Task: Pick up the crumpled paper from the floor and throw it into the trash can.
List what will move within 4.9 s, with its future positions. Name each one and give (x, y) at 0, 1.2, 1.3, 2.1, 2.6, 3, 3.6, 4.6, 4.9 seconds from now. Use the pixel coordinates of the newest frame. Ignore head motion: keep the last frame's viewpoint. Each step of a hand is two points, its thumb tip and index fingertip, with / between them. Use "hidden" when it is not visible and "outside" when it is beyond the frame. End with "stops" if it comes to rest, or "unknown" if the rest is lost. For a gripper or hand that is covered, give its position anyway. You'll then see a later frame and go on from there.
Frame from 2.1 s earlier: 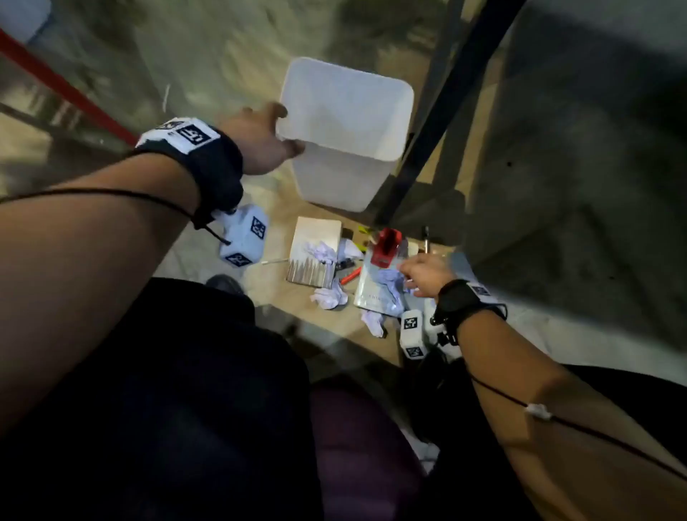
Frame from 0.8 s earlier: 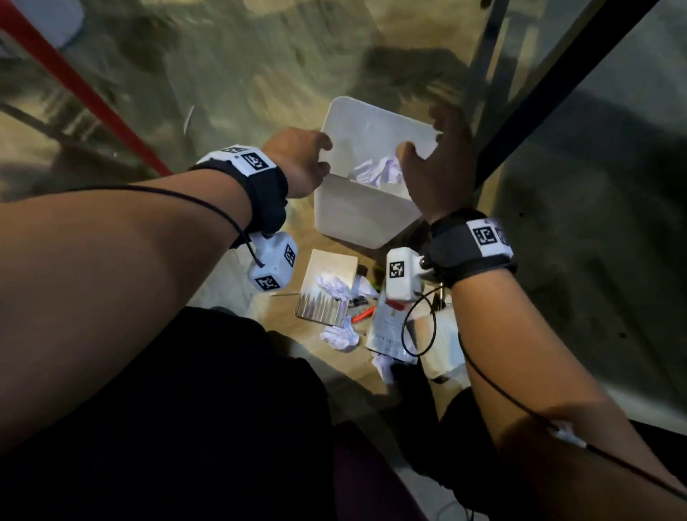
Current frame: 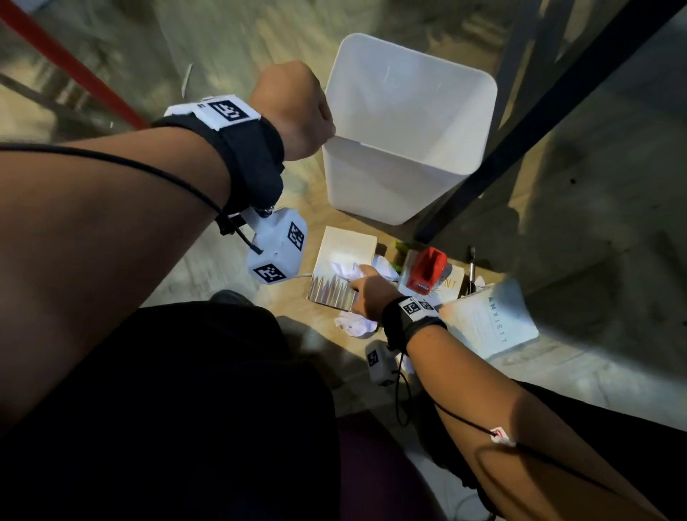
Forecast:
crumpled white paper: (347, 271) hidden hidden (417, 225) hidden hidden hidden hidden hidden
crumpled white paper: (354, 323) (354, 323) (353, 324) (431, 236) (367, 139) hidden hidden hidden hidden
crumpled white paper: (384, 267) (384, 267) (384, 267) (384, 267) (384, 267) (384, 267) (374, 268) (485, 60) (395, 144)
right hand: (358, 304)/(346, 284) (372, 315)/(368, 315) (358, 335)/(358, 317) (435, 233)/(441, 223) (450, 103)/(456, 104) (391, 266)/(391, 274) (376, 287)/(379, 284) (513, 72)/(517, 48) (485, 126)/(501, 87)

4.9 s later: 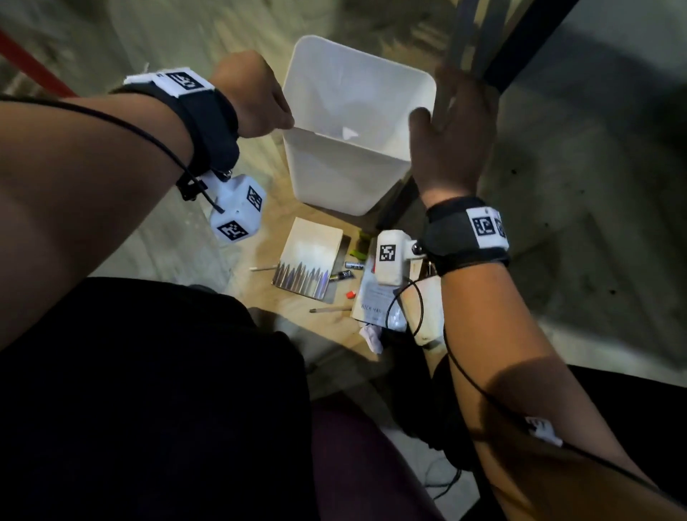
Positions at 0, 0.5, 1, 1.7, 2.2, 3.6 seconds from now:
red pencil sharpener: (391, 251) (391, 251) (388, 247) (353, 242) (399, 256) (399, 256)
notebook with pencil-print cover: (308, 258) (308, 258) (308, 258) (308, 258) (308, 258) (295, 240)
left hand: (289, 116)/(285, 115) (293, 117)/(288, 115) (289, 114)/(288, 113) (292, 111)/(293, 110) (295, 113)/(293, 109) (264, 130)/(264, 135)
right hand: (423, 115)/(435, 82) (415, 278)/(414, 279) (366, 264)/(402, 233) (341, 259)/(361, 237) (318, 266)/(321, 255) (303, 275)/(306, 271)

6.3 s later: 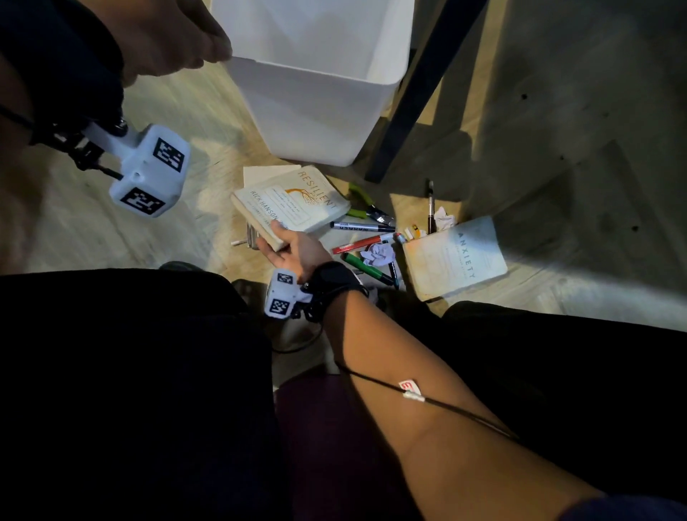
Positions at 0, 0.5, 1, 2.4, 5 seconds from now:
"Anxiety" paperback book: (455, 258) (455, 258) (455, 258) (455, 258) (358, 262)

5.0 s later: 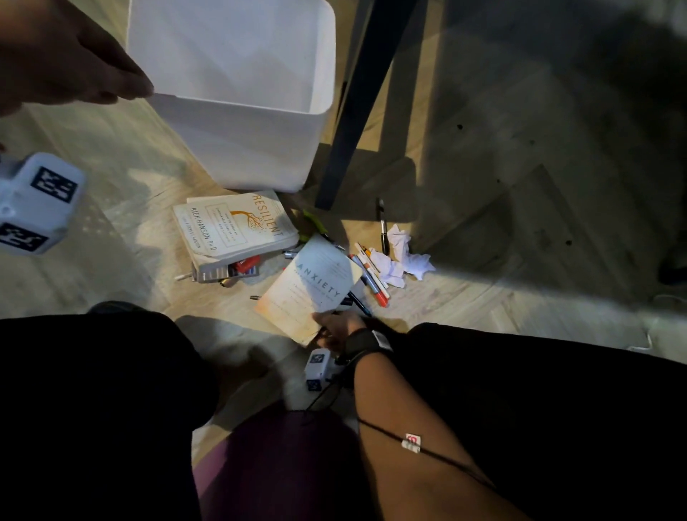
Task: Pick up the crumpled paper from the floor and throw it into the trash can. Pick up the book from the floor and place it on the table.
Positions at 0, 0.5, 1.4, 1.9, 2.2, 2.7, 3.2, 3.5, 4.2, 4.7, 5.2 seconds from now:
crumpled white paper: (388, 269) (377, 263) (213, 21) hidden hidden hidden hidden hidden hidden hidden hidden
crumpled white paper: (419, 265) (419, 265) (419, 265) (412, 260) (407, 257) (399, 250) outside hidden hidden hidden hidden
crumpled white paper: (399, 241) (399, 241) (399, 241) (399, 241) (399, 241) (400, 232) outside hidden hidden hidden hidden
"Anxiety" paperback book: (311, 290) (307, 294) (307, 294) (307, 294) (307, 294) (307, 294) (307, 294) (307, 294) (310, 284) (312, 278) (314, 214)
right hand: (313, 315)/(315, 320) (363, 272)/(377, 266) (225, 60)/(242, 24) (407, 241)/(408, 251) (388, 254)/(402, 255) (395, 244)/(391, 241) (241, 20)/outside (328, 104)/(329, 97) unknown

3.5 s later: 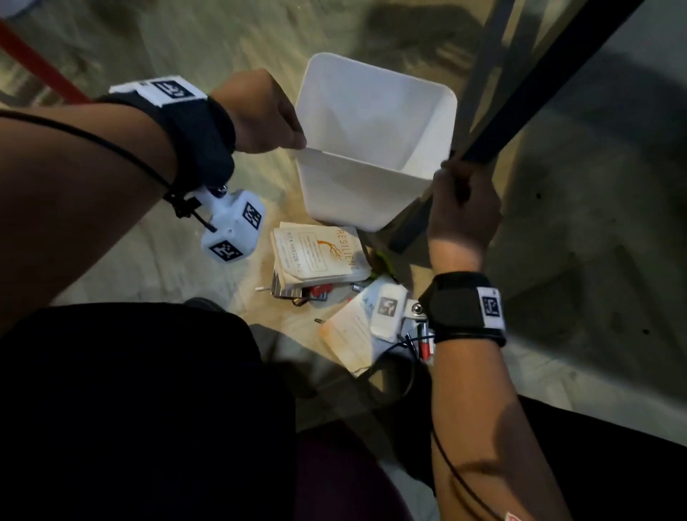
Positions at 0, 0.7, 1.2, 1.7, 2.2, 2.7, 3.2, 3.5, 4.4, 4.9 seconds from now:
"Anxiety" paperback book: (361, 328) (367, 318) (370, 311) (410, 258) (436, 237) hidden hidden hidden hidden hidden

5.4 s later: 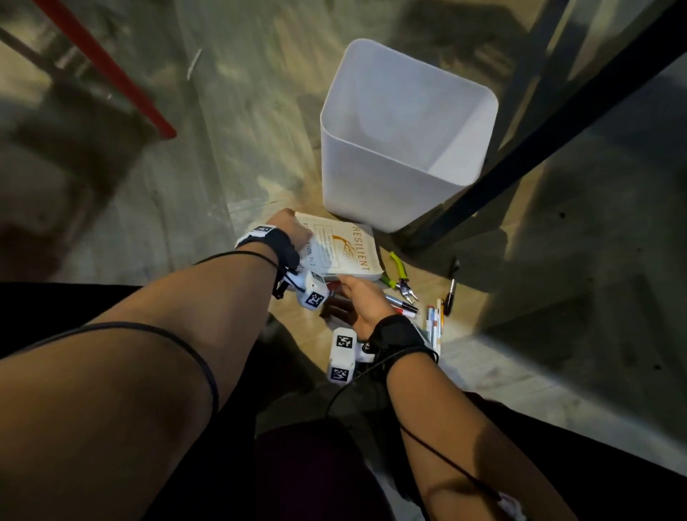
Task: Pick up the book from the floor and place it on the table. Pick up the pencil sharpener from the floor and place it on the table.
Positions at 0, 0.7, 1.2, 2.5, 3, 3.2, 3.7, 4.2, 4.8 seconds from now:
"Resilient" paperback book: (338, 248) (374, 260) hidden hidden hidden hidden hidden hidden hidden
red pencil sharpener: (320, 289) (320, 289) (320, 289) (320, 289) (320, 289) (320, 289) (315, 265) (362, 284) (377, 281)
left hand: (305, 233)/(292, 218) (318, 289)/(320, 284) unknown
right hand: (338, 277)/(332, 276) (366, 327)/(355, 273) unknown

